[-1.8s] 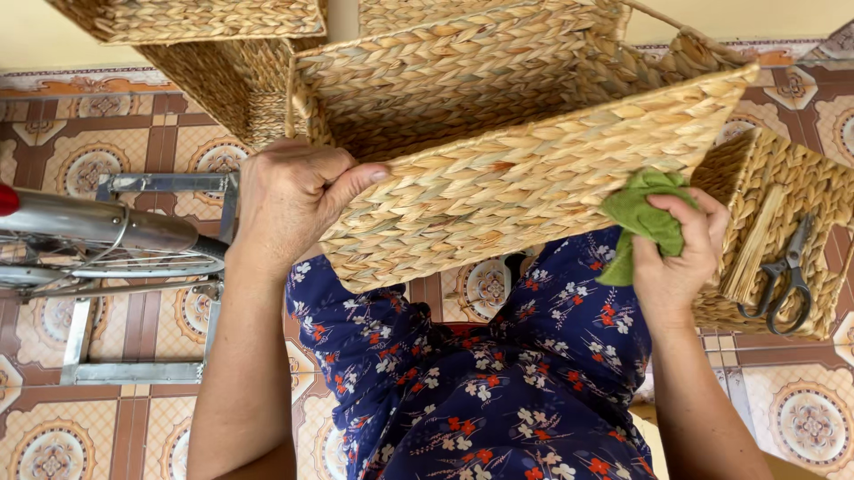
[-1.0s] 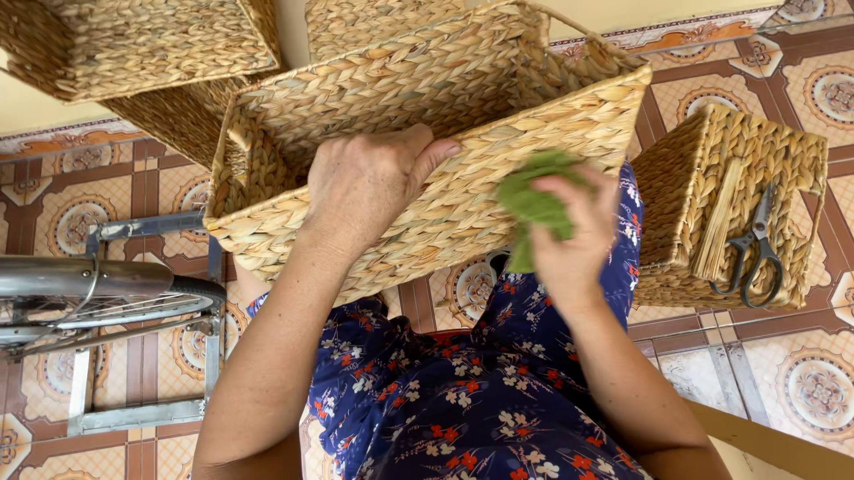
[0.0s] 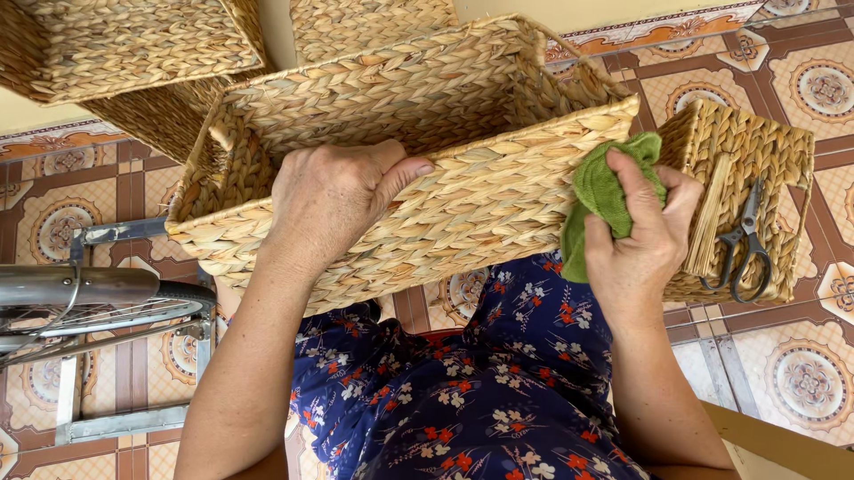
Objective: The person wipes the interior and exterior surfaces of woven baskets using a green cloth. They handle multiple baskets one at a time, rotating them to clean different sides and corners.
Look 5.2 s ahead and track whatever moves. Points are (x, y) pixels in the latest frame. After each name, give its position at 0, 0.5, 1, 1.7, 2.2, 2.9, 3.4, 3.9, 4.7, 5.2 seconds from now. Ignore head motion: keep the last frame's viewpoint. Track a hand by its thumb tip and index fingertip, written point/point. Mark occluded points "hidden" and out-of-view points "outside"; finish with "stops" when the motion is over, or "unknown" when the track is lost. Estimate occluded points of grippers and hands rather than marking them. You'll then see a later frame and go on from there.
rectangular woven basket: (407, 167) (407, 168) (405, 166) (407, 169) (407, 169) (411, 173) (396, 169) (419, 162) (398, 167) (396, 133)
green cloth: (608, 193) (564, 231) (441, 234) (478, 242) (596, 219) (429, 257) (485, 198) (286, 336) (607, 225) (592, 209)
left hand: (431, 169)/(384, 183) (430, 171)/(386, 184) (429, 170)/(388, 181) (432, 158)/(394, 174) (436, 156)/(405, 169) (428, 157)/(377, 197) (354, 184)/(320, 214) (385, 176)/(339, 213) (501, 146)/(490, 123) (471, 13)/(456, 1)
right hand: (601, 213)/(616, 167) (568, 231)/(567, 196) (438, 256)/(432, 223) (480, 261)/(479, 238) (597, 213)/(600, 202) (435, 260)/(431, 239) (479, 214)/(480, 202) (300, 346)/(270, 337) (623, 203)/(626, 164) (611, 178)/(605, 144)

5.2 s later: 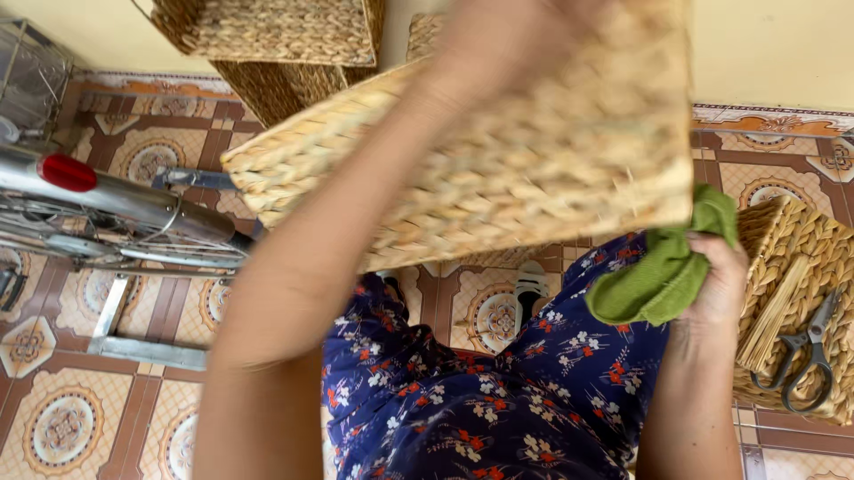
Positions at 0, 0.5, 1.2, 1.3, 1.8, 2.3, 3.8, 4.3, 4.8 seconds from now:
rectangular woven basket: (494, 147) (553, 151) (500, 155) (498, 166) (474, 179) (473, 174) (510, 183) (535, 180) (522, 169)
green cloth: (663, 267) (610, 291) (601, 294) (621, 297) (392, 256) (542, 258) (531, 295) (591, 293) (594, 300)
left hand: (611, 54)/(595, 40) (342, 32)/(361, 64) (320, 133)/(342, 168) (337, 133)/(352, 170) (383, 146)/(384, 180) (404, 149)/(401, 189) (423, 133)/(420, 181) (419, 134)/(411, 186) (579, 204)/(532, 195)
right hand: (692, 242)/(693, 207) (658, 187)/(653, 155) (627, 229)/(630, 199) (650, 238)/(660, 195) (414, 287)/(400, 252) (557, 264)/(552, 234) (532, 310)/(529, 289) (587, 301)/(583, 285) (610, 293)/(624, 277)

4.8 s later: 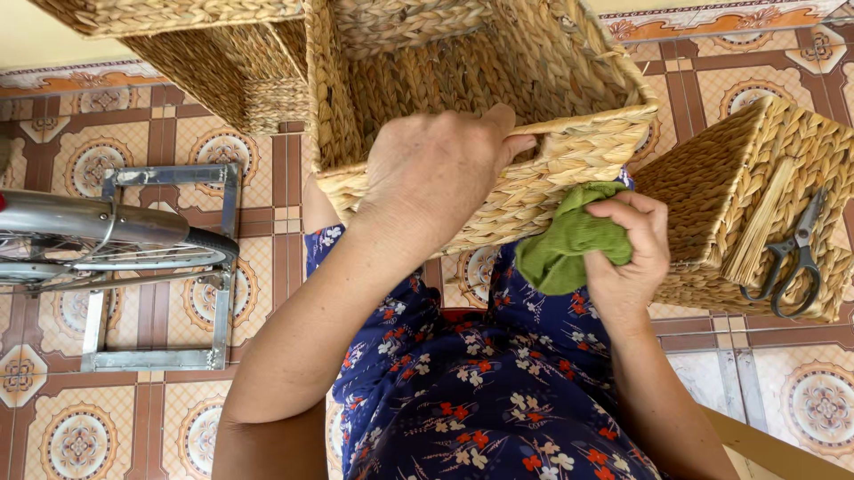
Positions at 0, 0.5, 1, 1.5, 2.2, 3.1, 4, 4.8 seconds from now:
rectangular woven basket: (474, 113) (467, 105) (470, 104) (465, 104) (443, 107) (433, 109) (367, 115) (439, 161)
green cloth: (574, 240) (545, 181) (595, 197) (461, 253) (481, 239) (438, 222) (572, 246) (664, 184)
left hand: (539, 142)/(490, 141) (522, 149)/(482, 147) (523, 153)/(485, 154) (514, 152)/(473, 158) (492, 148)/(454, 156) (478, 133)/(447, 138) (303, 110)/(299, 108) (173, 175)/(181, 183)
right hand: (589, 230)/(600, 211) (531, 200)/(551, 163) (577, 204)/(611, 179) (457, 267)/(467, 251) (466, 251)/(471, 232) (409, 243)/(405, 220) (585, 235)/(601, 196) (680, 129)/(679, 54)

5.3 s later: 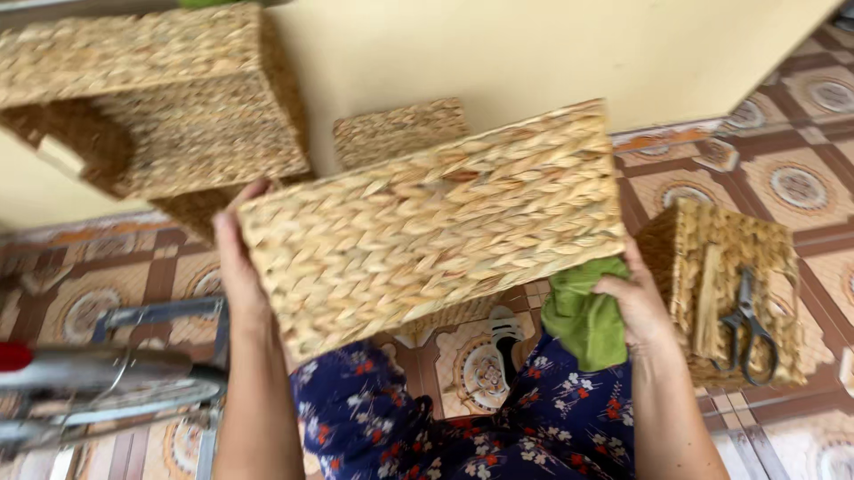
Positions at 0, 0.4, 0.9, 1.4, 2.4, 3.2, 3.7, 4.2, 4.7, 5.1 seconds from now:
rectangular woven basket: (434, 224) (435, 254) (438, 254) (434, 251) (439, 238) (454, 242) (438, 233) (431, 247) (451, 233) (449, 237)
green cloth: (587, 309) (602, 345) (610, 350) (612, 344) (407, 293) (464, 258) (556, 230) (464, 268) (482, 286) (341, 329)
left hand: (228, 208)/(261, 176) (279, 245)/(272, 208) (273, 263)/(281, 230) (268, 270)/(278, 235) (277, 269)/(280, 245) (367, 241)/(353, 247) (361, 241)/(346, 247) (350, 251)/(338, 249) (372, 237)/(352, 249) (374, 241)/(359, 243)
right hand: (593, 285)/(603, 227) (599, 329)/(616, 265) (607, 338)/(616, 276) (611, 325)/(611, 271) (415, 296)/(386, 286) (465, 267)/(446, 255) (553, 247)/(541, 225) (445, 293)/(441, 289) (461, 297)/(453, 286) (324, 378)/(301, 368)

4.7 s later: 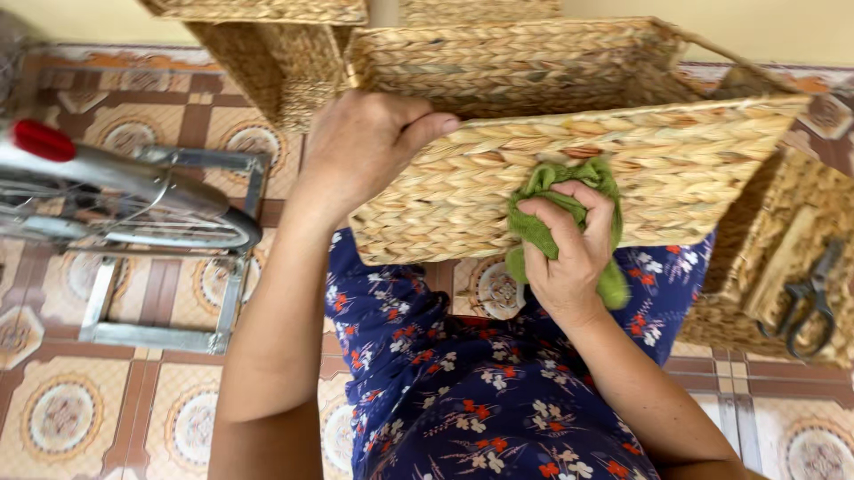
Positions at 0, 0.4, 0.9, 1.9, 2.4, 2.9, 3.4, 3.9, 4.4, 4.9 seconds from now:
rectangular woven basket: (554, 140) (552, 144) (501, 142) (545, 143) (487, 135) (529, 136) (511, 133) (505, 130) (514, 135) (502, 136)
green cloth: (560, 213) (386, 227) (521, 235) (701, 235) (658, 218) (624, 232) (638, 182) (691, 167) (500, 210) (684, 203)
left hand: (457, 124)/(424, 136) (459, 130)/(433, 131) (442, 134)/(418, 134) (448, 137)/(421, 137) (566, 122)/(537, 118) (603, 130)/(557, 138) (599, 118)/(569, 130) (589, 117)/(549, 138) (587, 117)/(539, 141) (571, 123)/(516, 138)
right hand: (529, 221)/(529, 206) (358, 275)/(338, 259) (517, 261)/(495, 245) (709, 223)/(749, 195) (652, 239)/(671, 201) (620, 240)/(629, 225) (595, 204)/(612, 182) (662, 192)/(669, 169) (483, 243)/(477, 227) (686, 216)/(710, 193)

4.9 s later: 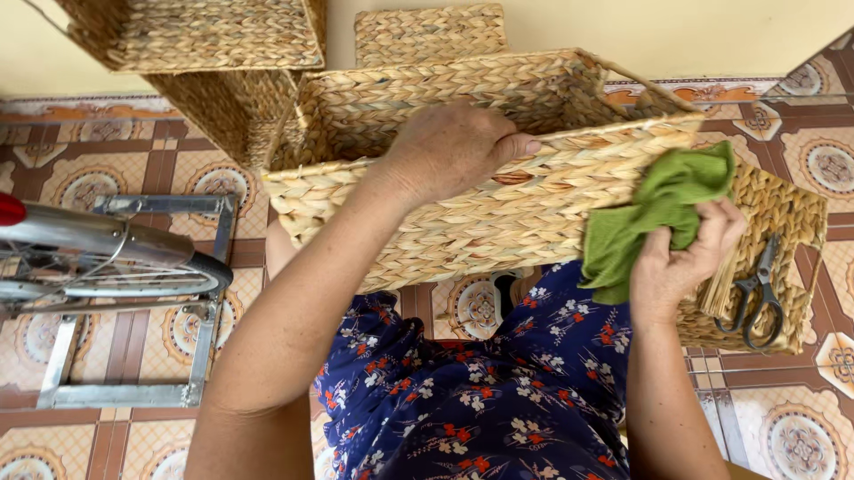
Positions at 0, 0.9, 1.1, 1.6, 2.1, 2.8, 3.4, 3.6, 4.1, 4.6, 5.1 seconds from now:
rectangular woven basket: (474, 163) (468, 158) (469, 149) (475, 145) (474, 155) (456, 161) (432, 162) (425, 160) (436, 157) (420, 150) (487, 133)
green cloth: (654, 213) (333, 244) (410, 235) (538, 213) (421, 252) (613, 217) (577, 199) (583, 197) (451, 245) (563, 164) (475, 210)
left hand: (536, 147)/(488, 163) (442, 152)/(420, 156) (451, 154)/(413, 160) (477, 151)/(430, 159) (455, 140)/(422, 147) (446, 155)/(422, 154) (414, 151)/(400, 146) (415, 153)/(406, 143) (414, 152)/(407, 143) (423, 151)/(407, 147) (466, 122)/(412, 144)
right hand: (658, 225)/(676, 202) (344, 282)/(319, 266) (444, 247)/(416, 231) (528, 220)/(543, 202) (435, 273)/(423, 258) (633, 227)/(651, 201) (588, 211)/(600, 182) (594, 216)/(612, 180) (471, 247)/(469, 229) (577, 181)/(596, 145) (493, 217)/(484, 192)

